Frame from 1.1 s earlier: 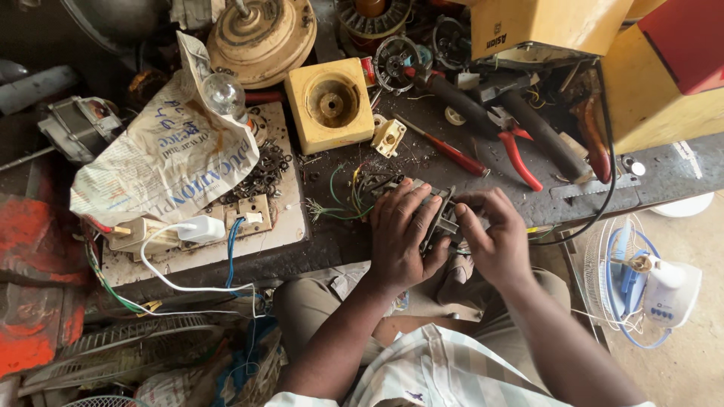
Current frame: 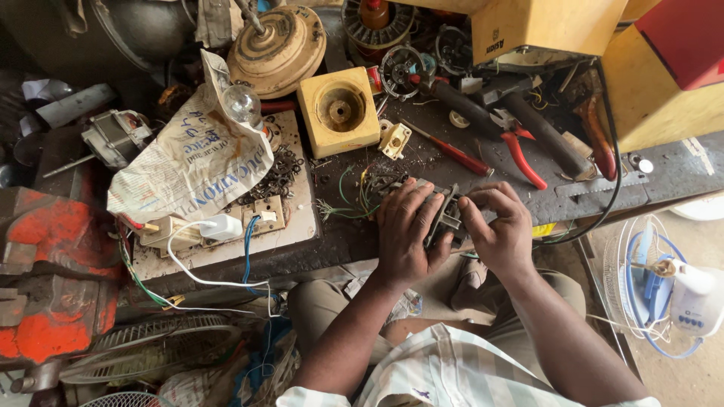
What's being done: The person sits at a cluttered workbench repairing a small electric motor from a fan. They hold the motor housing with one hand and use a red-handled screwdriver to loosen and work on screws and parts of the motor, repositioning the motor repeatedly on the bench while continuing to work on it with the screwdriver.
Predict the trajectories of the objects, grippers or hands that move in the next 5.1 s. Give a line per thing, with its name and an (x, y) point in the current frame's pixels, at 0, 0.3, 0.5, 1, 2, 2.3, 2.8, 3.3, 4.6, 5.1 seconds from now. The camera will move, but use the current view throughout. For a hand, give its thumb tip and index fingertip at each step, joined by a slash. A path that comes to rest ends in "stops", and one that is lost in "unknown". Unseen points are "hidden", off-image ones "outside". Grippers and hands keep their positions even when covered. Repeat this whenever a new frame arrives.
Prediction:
small grey electric motor: (443, 217) (445, 216) (446, 216) (445, 215) (449, 215) (453, 213) (463, 216) (457, 200) (460, 192) (457, 202)
red-handled screwdriver: (452, 153) (452, 153) (452, 153) (452, 153) (452, 153) (452, 153) (452, 153) (452, 153) (452, 153) (483, 172)
left hand: (450, 231)/(436, 193) (450, 232)/(437, 192) (450, 231)/(437, 192) (450, 231)/(437, 192) (453, 232)/(439, 193) (452, 232)/(440, 193) (473, 256)/(445, 185) (461, 235)/(438, 169) (467, 221)/(438, 167) (461, 234)/(439, 170)
right hand: (464, 203)/(469, 202) (464, 204)/(466, 199) (467, 201)/(468, 198) (464, 203)/(470, 195) (477, 212)/(482, 211) (540, 213)/(545, 213) (553, 178)/(570, 178) (559, 185)/(567, 188) (499, 200)/(510, 172) (512, 195)/(521, 172)

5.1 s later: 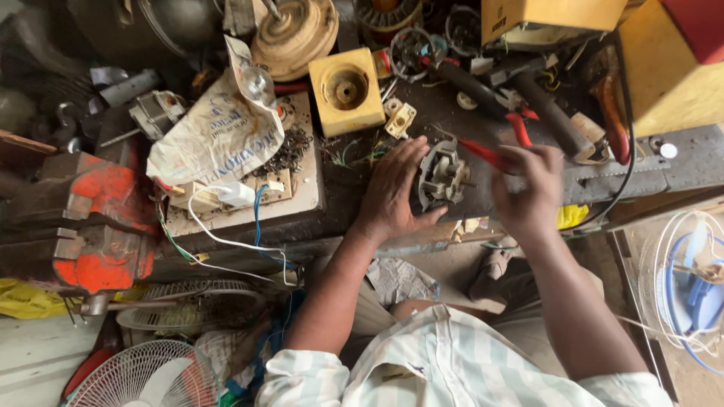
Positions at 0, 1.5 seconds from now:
red-handled screwdriver: (477, 150) (554, 158)
right hand: (499, 171)/(506, 148) (565, 175)/(613, 158)

